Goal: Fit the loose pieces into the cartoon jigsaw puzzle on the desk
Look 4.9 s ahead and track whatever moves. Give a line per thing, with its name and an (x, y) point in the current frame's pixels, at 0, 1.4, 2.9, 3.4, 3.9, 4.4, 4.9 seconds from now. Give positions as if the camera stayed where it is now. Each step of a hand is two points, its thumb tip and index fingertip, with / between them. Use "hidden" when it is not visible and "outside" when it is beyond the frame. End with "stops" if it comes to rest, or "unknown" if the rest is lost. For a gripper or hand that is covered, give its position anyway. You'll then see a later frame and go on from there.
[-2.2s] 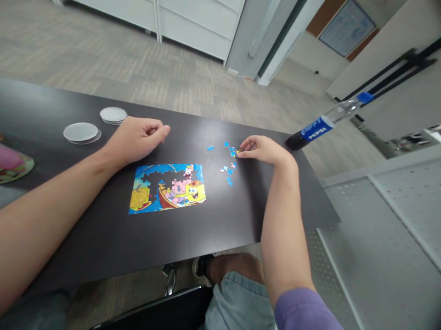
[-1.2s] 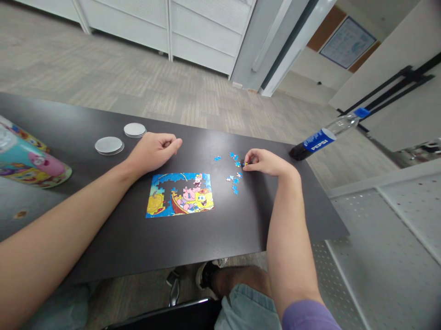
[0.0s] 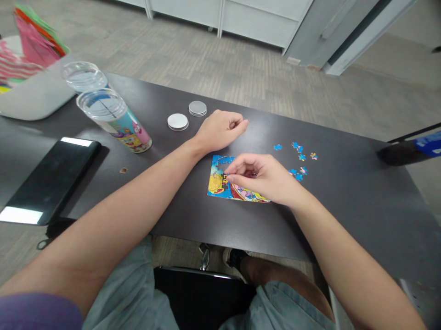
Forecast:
blue and pink puzzle piece: (289, 172) (289, 172) (280, 161) (254, 169) (248, 171) (246, 165) (246, 165)
left hand: (251, 125)/(232, 135) (249, 124)/(232, 136) (250, 128)/(233, 137) (250, 131)/(234, 139) (248, 135)/(238, 141) (248, 135)/(237, 140) (252, 134)/(239, 141)
right hand: (219, 186)/(227, 178) (277, 136)/(278, 136) (273, 170)/(282, 162) (249, 172)/(252, 163) (244, 173)/(244, 169) (243, 171)/(244, 164) (242, 169)/(246, 164)

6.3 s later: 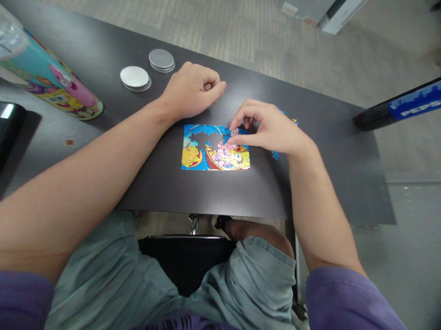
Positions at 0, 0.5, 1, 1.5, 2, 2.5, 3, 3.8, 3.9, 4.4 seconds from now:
left hand: (236, 92)/(210, 100) (230, 93)/(211, 102) (227, 97)/(226, 105) (226, 98)/(227, 105) (229, 91)/(210, 100) (219, 124)/(212, 125) (201, 140)/(202, 130) (209, 139)/(211, 131) (209, 137)/(210, 131) (236, 139)/(229, 135)
right hand: (222, 147)/(233, 134) (221, 149)/(231, 139) (219, 153)/(230, 141) (220, 141)/(229, 135) (218, 142)/(227, 133) (222, 133)/(228, 130) (228, 161)/(227, 133) stops

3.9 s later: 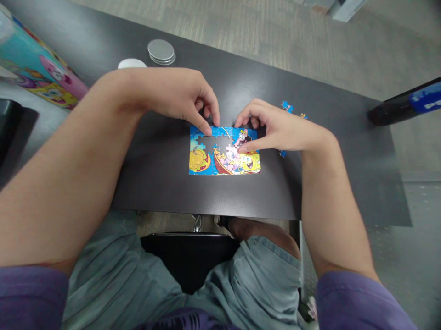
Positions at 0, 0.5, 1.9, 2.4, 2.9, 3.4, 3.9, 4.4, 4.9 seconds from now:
blue and pink puzzle piece: hidden (236, 136) (237, 106) (221, 102) (221, 101) (220, 100) (219, 99) hidden hidden
left hand: (212, 134)/(213, 127) (241, 135)/(234, 131) (238, 115)/(227, 109) (219, 107)/(225, 105) (247, 164)/(241, 126) (247, 167)/(238, 130) (249, 158)/(243, 128) (243, 145)/(242, 139) (243, 141)/(237, 142)
right hand: (234, 159)/(236, 131) (236, 161)/(238, 129) (240, 135)/(242, 126) (242, 143)/(248, 127) (248, 157)/(245, 131) (250, 158)/(247, 132) (247, 157)/(246, 131) (249, 160)/(246, 133) (246, 156)/(247, 131)

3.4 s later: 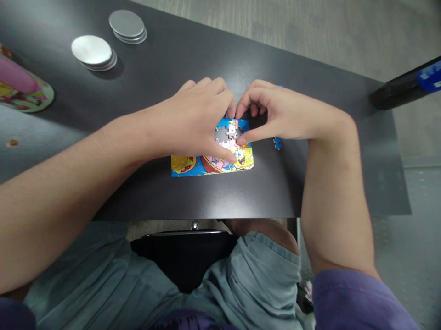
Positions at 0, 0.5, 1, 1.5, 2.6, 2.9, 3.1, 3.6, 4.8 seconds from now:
left hand: (238, 162)/(227, 121) (239, 152)/(233, 118) (231, 138)/(232, 131) (232, 134)/(227, 134) (231, 135)/(228, 131) (235, 133)/(229, 129) (231, 133)/(228, 129) (231, 132)/(233, 128) (227, 125)/(225, 124)
right hand: (242, 152)/(237, 123) (238, 152)/(237, 122) (240, 155)/(237, 123) (237, 150)/(237, 121) (232, 145)/(236, 122) (233, 146)/(238, 122) (232, 145)/(238, 122) (234, 146)/(240, 122) (237, 140)/(242, 124)

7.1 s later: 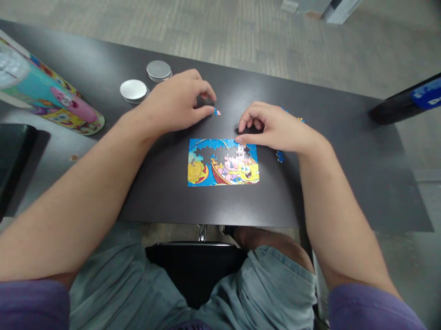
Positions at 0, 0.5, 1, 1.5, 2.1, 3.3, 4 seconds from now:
blue and pink puzzle piece: (216, 112) (222, 114) (240, 144) (235, 153) (237, 149) hidden hidden
left hand: (215, 109)/(216, 106) (234, 123)/(220, 113) (247, 149)/(244, 148) (243, 151)/(239, 153) (244, 157)/(239, 148) (262, 125)/(259, 118) (288, 117)/(284, 110)
right hand: (236, 142)/(241, 134) (231, 132)/(240, 124) (268, 90)/(291, 87) (285, 98)/(297, 80) (284, 97)/(298, 77) (298, 57)/(289, 77) (372, 50)/(319, 75)

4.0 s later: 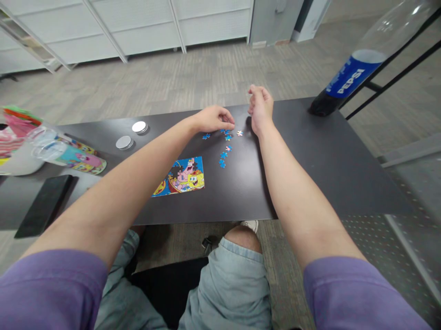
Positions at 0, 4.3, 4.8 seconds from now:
pink puzzle piece: (240, 133) (179, 174) hidden
left hand: (233, 132)/(233, 127) (178, 173)/(177, 169) (173, 141)/(168, 141)

